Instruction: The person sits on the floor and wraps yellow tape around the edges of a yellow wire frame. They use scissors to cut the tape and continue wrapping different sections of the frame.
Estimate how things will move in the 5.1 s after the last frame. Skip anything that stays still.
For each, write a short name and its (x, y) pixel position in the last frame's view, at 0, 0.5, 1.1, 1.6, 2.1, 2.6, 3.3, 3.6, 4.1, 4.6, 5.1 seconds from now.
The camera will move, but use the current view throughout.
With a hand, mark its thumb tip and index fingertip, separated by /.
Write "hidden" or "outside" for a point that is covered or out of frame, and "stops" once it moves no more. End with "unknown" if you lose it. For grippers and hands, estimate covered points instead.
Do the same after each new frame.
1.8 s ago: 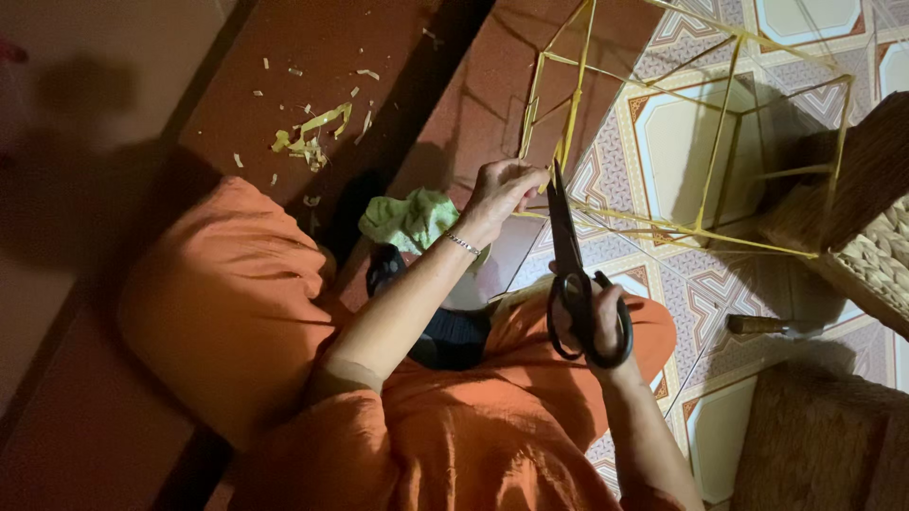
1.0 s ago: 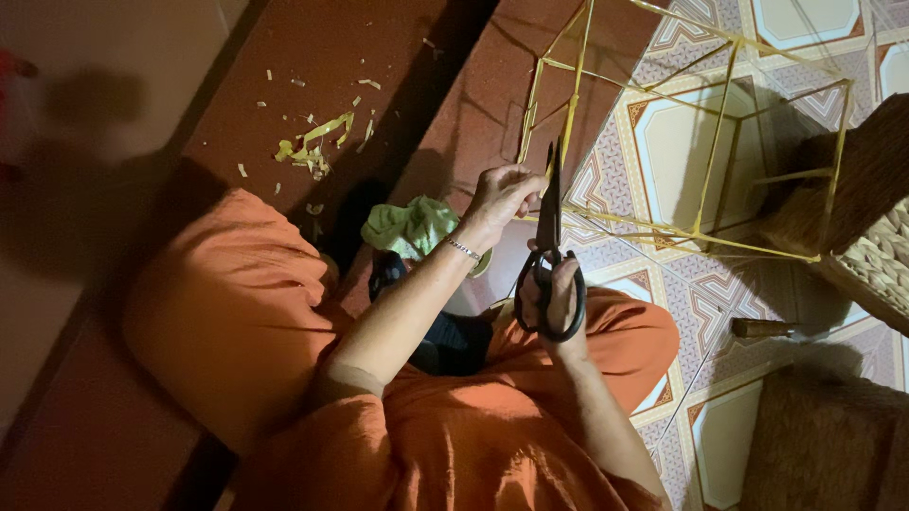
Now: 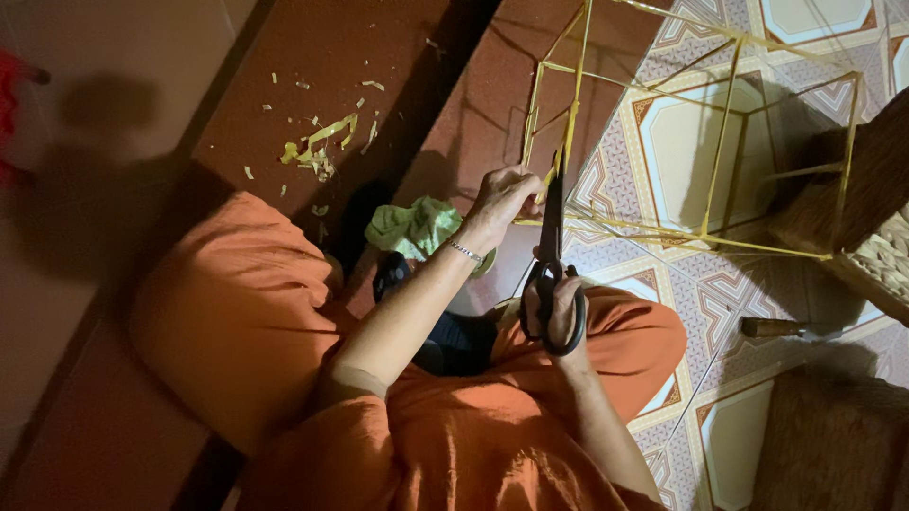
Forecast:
black scissors: (550, 261) (549, 258) (546, 251) (552, 276) (555, 276) (554, 264) (550, 253) (552, 249) (538, 297) (716, 395) (660, 394)
yellow wire box frame: (690, 128) (687, 130) (687, 126) (687, 137) (687, 127) (680, 128) (682, 132) (681, 131) (698, 146) (698, 146) (712, 150)
scrap of yellow tape: (548, 180) (542, 186) (540, 186) (533, 195) (529, 202) (528, 204) (529, 211) (527, 212) hidden hidden hidden
left hand: (539, 187)/(538, 194) (538, 185)/(537, 191) (537, 185)/(537, 192) (531, 183)/(531, 194) (526, 190)/(529, 198) (527, 190)/(532, 200) (531, 197)/(528, 206) (525, 203)/(525, 209) (432, 140)/(426, 143) (560, 173)/(553, 178) (544, 160)/(557, 161)
right hand: (579, 273)/(537, 251) (577, 267)/(535, 244) (566, 259)/(534, 241) (584, 286)/(538, 265) (580, 285)/(538, 298) (572, 271)/(541, 270) (577, 253)/(534, 285) (570, 251)/(543, 269) (534, 342)/(547, 285) (687, 403)/(714, 391) (634, 394)/(671, 400)

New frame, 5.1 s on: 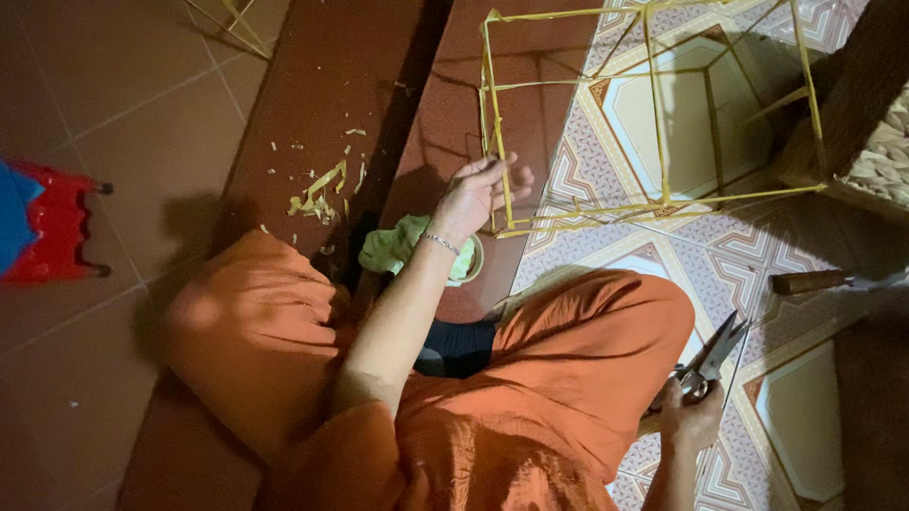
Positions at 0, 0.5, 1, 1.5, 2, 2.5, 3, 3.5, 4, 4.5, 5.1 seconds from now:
yellow wire box frame: (648, 111) (647, 111) (643, 117) (661, 105) (592, 63) (606, 54) (631, 68) (635, 66) (619, 62) (621, 69) (632, 63)
left hand: (498, 163)/(511, 161) (495, 177)/(501, 181) (499, 193)/(498, 171) (507, 204)/(506, 213) (531, 206)/(527, 208) (464, 127)/(460, 131) (463, 96)/(470, 97) (452, 108)/(459, 119) (480, 139)/(471, 142) (499, 141)/(488, 160) (531, 168)/(533, 164)
right hand: (674, 378)/(717, 376) (693, 365)/(711, 372) (540, 246)/(543, 226) (530, 213)/(544, 218) (534, 173)/(552, 177) (559, 199)/(564, 202) (608, 205)/(617, 200) (610, 206)/(611, 201) (661, 194)/(691, 182) (675, 191)/(678, 180) (679, 186)/(669, 189)

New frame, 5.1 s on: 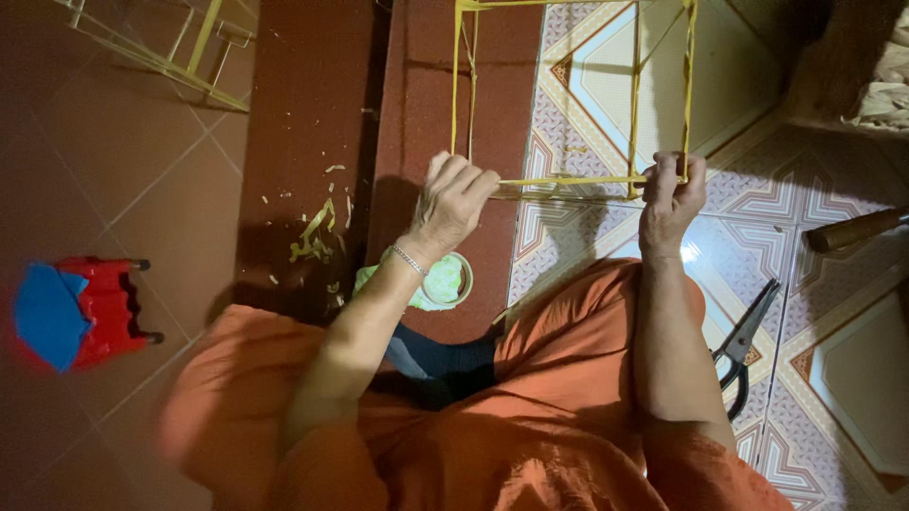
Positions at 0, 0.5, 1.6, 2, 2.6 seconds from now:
yellow wire box frame: (571, 50) (570, 50) (575, 26) (570, 21) (590, 14)
left hand: (495, 185)/(494, 181) (503, 195)/(504, 175) (484, 185)/(496, 180) (500, 177)/(501, 182) (510, 186)/(505, 148)
right hand: (671, 156)/(663, 161) (674, 156)/(662, 159) (690, 159)/(675, 145) (684, 156)/(674, 161) (717, 140)/(700, 146)

